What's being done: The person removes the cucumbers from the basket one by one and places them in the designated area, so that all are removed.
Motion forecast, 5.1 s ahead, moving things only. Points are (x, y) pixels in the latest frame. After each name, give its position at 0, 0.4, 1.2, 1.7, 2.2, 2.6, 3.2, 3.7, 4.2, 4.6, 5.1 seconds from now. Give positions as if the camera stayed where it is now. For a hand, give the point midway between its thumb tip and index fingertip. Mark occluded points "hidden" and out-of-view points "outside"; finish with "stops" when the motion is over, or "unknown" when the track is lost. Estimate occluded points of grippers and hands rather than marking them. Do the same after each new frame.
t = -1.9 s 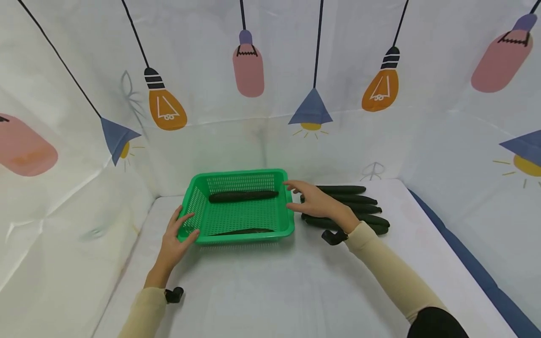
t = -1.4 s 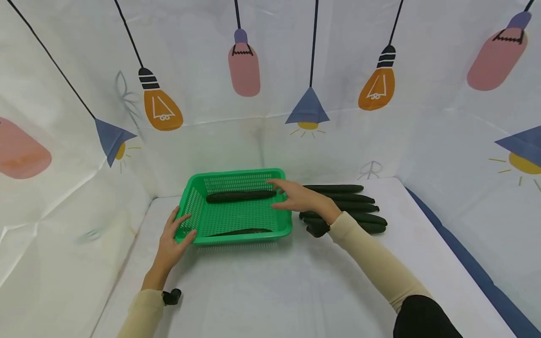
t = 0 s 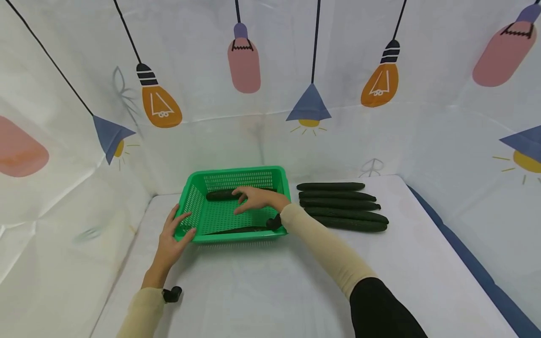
slender dark green cucumber: (241, 230) (241, 230) (241, 230) (241, 230) (239, 229) (233, 222) (229, 212) (249, 213) (295, 229) (328, 241) (341, 237)
right hand: (231, 204) (234, 208) (236, 224) (235, 231) (236, 232) (231, 222) (234, 211) (260, 213) (305, 233) (339, 244) (351, 240)

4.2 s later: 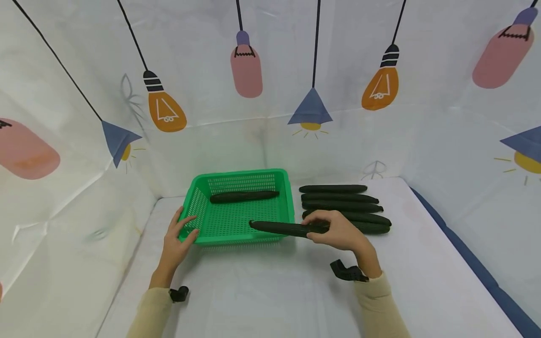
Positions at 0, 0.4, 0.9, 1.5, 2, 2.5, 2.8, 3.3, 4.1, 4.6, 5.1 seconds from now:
slender dark green cucumber: (296, 230) (329, 242) (343, 239) (346, 232) (347, 230) (347, 230) (346, 230) (350, 236) stops
right hand: (307, 234) (341, 246) (353, 242) (357, 237) (358, 233) (358, 234) (357, 230) (345, 212) (280, 189) (254, 186) (247, 190)

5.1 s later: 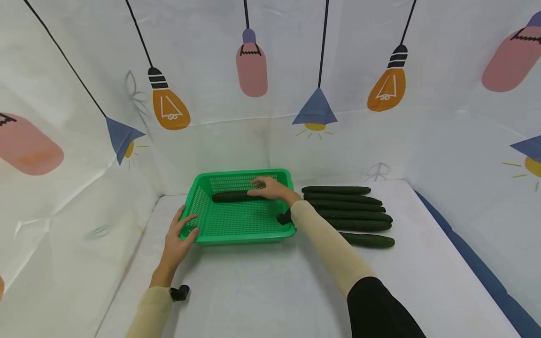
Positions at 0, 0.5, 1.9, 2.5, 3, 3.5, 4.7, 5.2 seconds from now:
thick dark green cucumber: (246, 196) (246, 199) (241, 216) (233, 201) (234, 185) (259, 181) (347, 239) (348, 246)
right hand: (249, 190) (250, 195) (248, 216) (244, 203) (248, 186) (277, 184) (368, 247) (368, 254)

